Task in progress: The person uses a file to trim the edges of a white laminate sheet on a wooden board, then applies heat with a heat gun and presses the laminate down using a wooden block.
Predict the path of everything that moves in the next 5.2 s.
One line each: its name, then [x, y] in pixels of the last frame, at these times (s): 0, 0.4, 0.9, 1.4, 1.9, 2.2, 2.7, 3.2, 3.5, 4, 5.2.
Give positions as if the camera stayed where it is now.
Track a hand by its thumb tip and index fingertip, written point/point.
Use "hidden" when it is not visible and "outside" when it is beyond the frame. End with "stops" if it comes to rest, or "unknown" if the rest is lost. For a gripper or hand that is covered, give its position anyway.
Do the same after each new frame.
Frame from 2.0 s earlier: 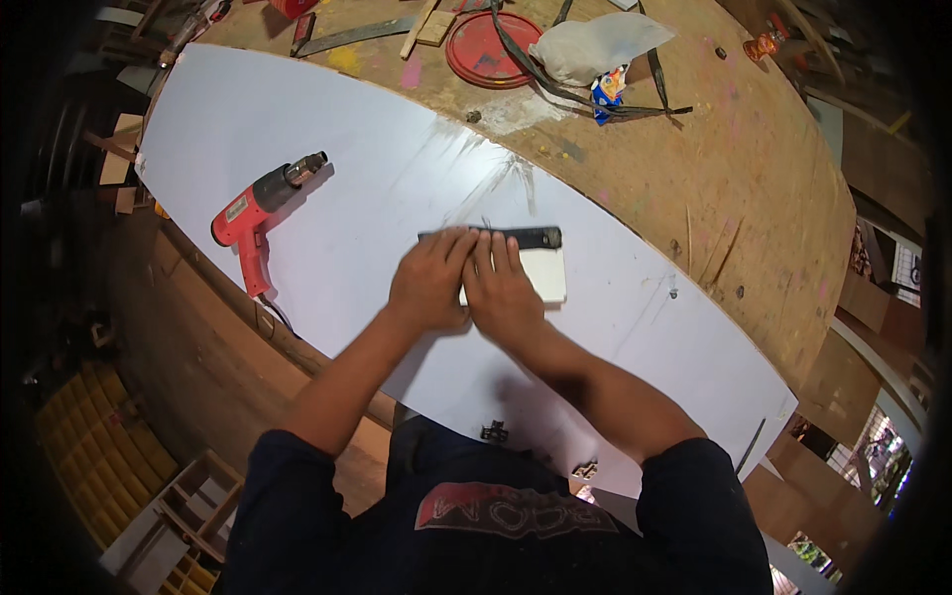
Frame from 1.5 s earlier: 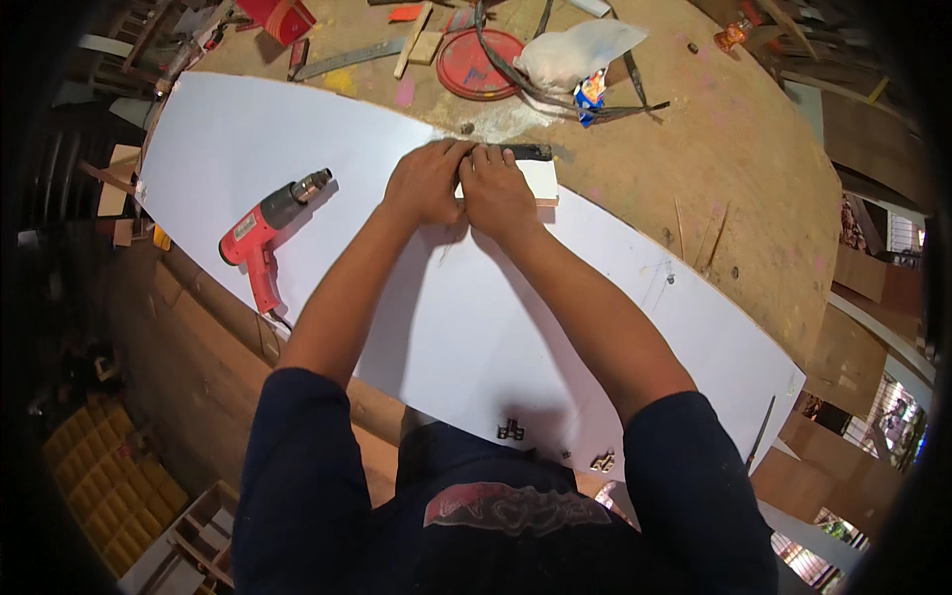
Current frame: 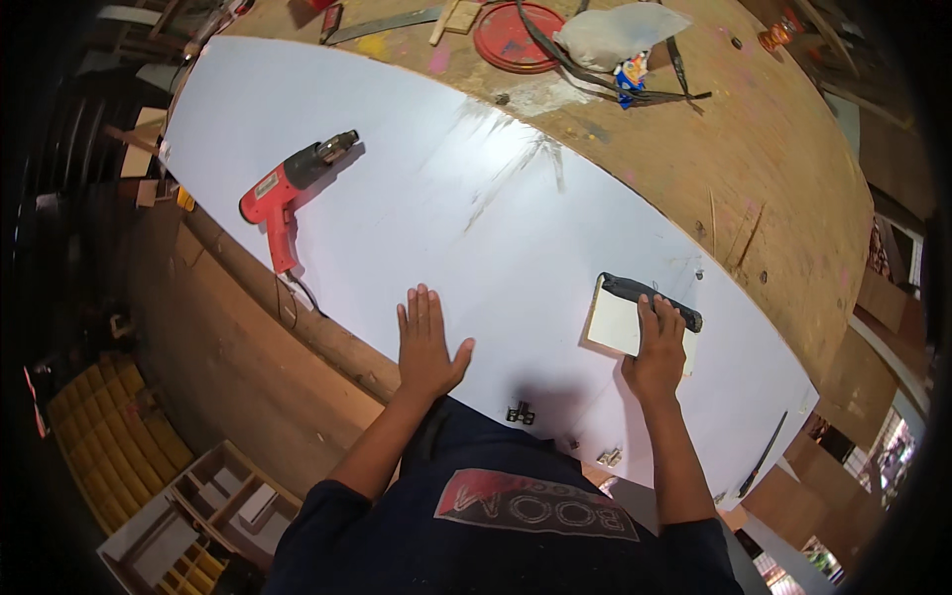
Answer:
white wooden block with black padded edge: [643, 324] [653, 305] [655, 285] [686, 371] [702, 429] [702, 432] [703, 433] [703, 441] [706, 437] [708, 435] [711, 430]
left hand: [473, 336]/[435, 288] [496, 315]/[456, 267] [471, 381]/[434, 347] [553, 365]/[552, 316] [633, 411]/[662, 365] [615, 316]/[631, 271] [508, 198]/[478, 146] [540, 157]/[505, 99] [539, 141]/[507, 89] [474, 295]/[432, 249] [478, 444]/[493, 422]
right hand: [637, 350]/[646, 297] [656, 334]/[656, 282] [670, 307]/[662, 268] [693, 397]/[701, 367] [697, 448]/[713, 430] [699, 451]/[713, 433] [702, 456]/[714, 434] [704, 462]/[715, 439] [707, 461]/[718, 436] [707, 458]/[717, 435] [711, 448]/[720, 429]

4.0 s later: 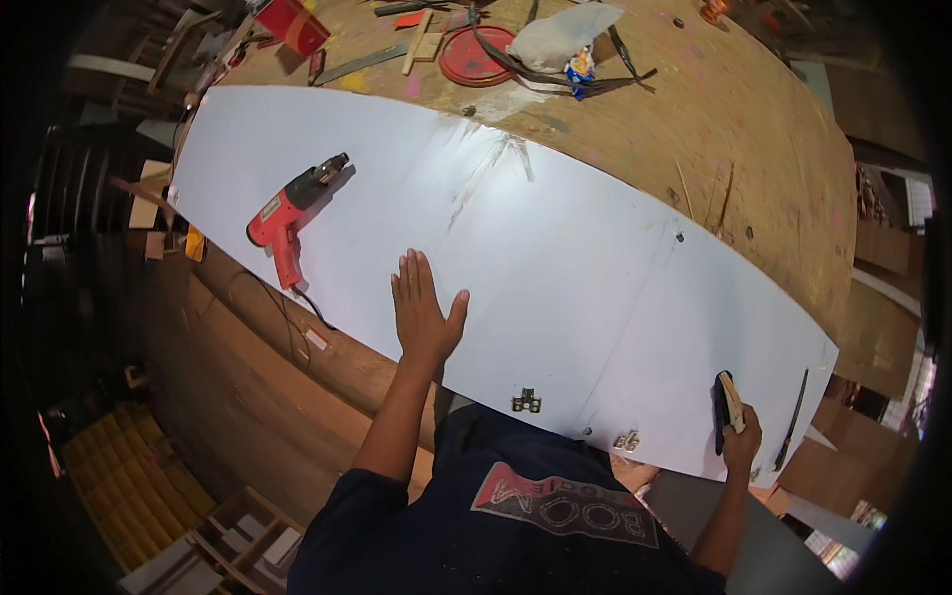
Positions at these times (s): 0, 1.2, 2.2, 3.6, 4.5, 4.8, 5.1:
white wooden block with black padded edge: [729, 408] [731, 401] [734, 398] [707, 383] [413, 306] [427, 265] [444, 208]
left hand: [467, 293]/[423, 253] [492, 448]/[504, 422] [474, 243]/[434, 206] [485, 351]/[475, 298] [423, 292]/[403, 255] [434, 241]/[432, 212] [452, 184]/[454, 161]
right hand: [733, 430]/[739, 406] [735, 419]/[741, 399] [737, 416]/[743, 397] [704, 390]/[716, 384] [403, 349]/[437, 313] [402, 307]/[443, 276] [422, 250]/[466, 226]

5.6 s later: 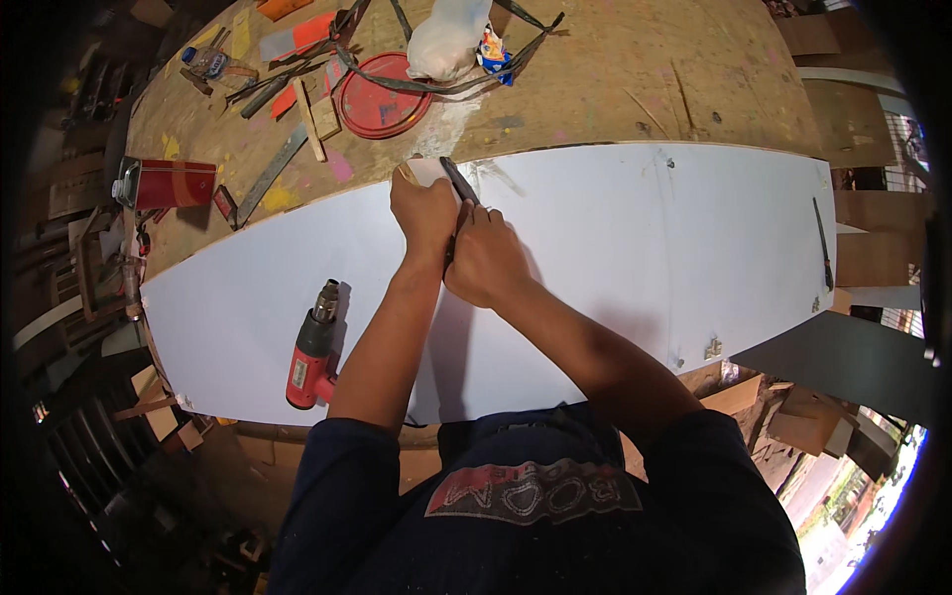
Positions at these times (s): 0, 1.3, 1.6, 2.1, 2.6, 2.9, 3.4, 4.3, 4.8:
white wooden block with black padded edge: [446, 205] [481, 223] [490, 208] [493, 245] [501, 344] [499, 308] [510, 201] [508, 314] [473, 201]
left hand: [441, 180]/[423, 162] [457, 198]/[430, 192] [463, 182]/[436, 181] [483, 230]/[424, 213] [493, 377]/[500, 316] [488, 319]/[502, 281] [494, 225]/[507, 173] [519, 346]/[488, 292] [483, 233]/[456, 182]
right hand: [454, 251]/[473, 207] [495, 258]/[501, 208] [507, 239]/[506, 187] [517, 274]/[511, 228] [497, 368]/[503, 328] [506, 336]/[504, 297] [523, 227]/[516, 191] [524, 330]/[500, 298] [489, 216]/[464, 188]

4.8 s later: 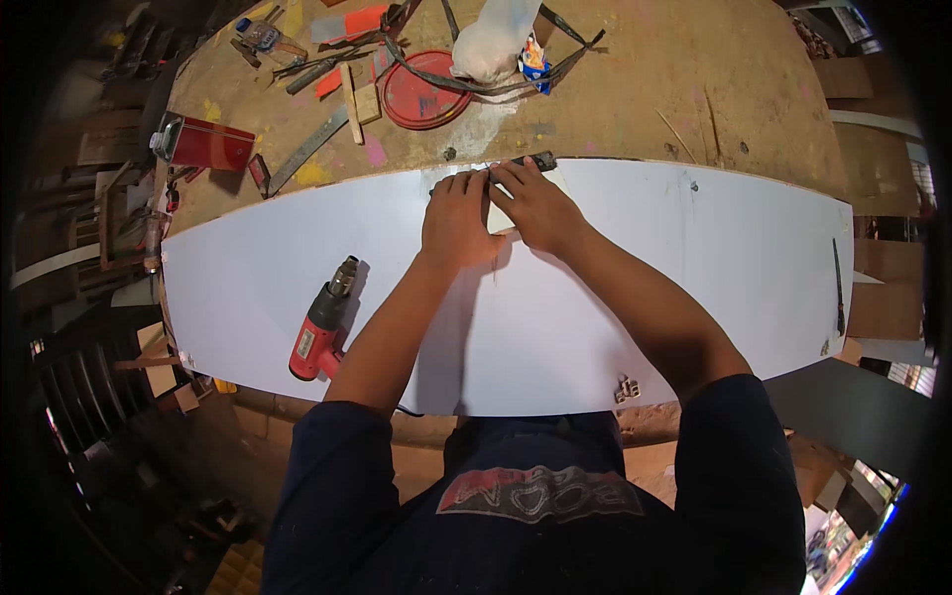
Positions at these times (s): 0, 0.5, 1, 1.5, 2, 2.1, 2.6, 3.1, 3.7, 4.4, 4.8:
white wooden block with black padded edge: [498, 198] [519, 355] [480, 248] [460, 188] [679, 275] [683, 265] [673, 253] [673, 255] [674, 250] [815, 220] [822, 231]
left hand: [505, 230]/[484, 177] [524, 379]/[499, 326] [487, 276]/[457, 221] [461, 222]/[446, 165] [508, 222]/[489, 181] [508, 195]/[493, 159] [499, 175]/[496, 164] [535, 234]/[520, 189] [591, 385]/[601, 341] [763, 261]/[756, 206] [727, 331]/[722, 288]
right hand: [512, 216]/[491, 185] [528, 362]/[509, 333] [489, 257]/[469, 227] [479, 205]/[460, 174] [664, 305]/[698, 267] [659, 292]/[704, 259] [645, 275]/[697, 247] [639, 270]/[687, 245] [641, 256]/[685, 231] [807, 224]/[823, 230] [815, 237]/[829, 236]

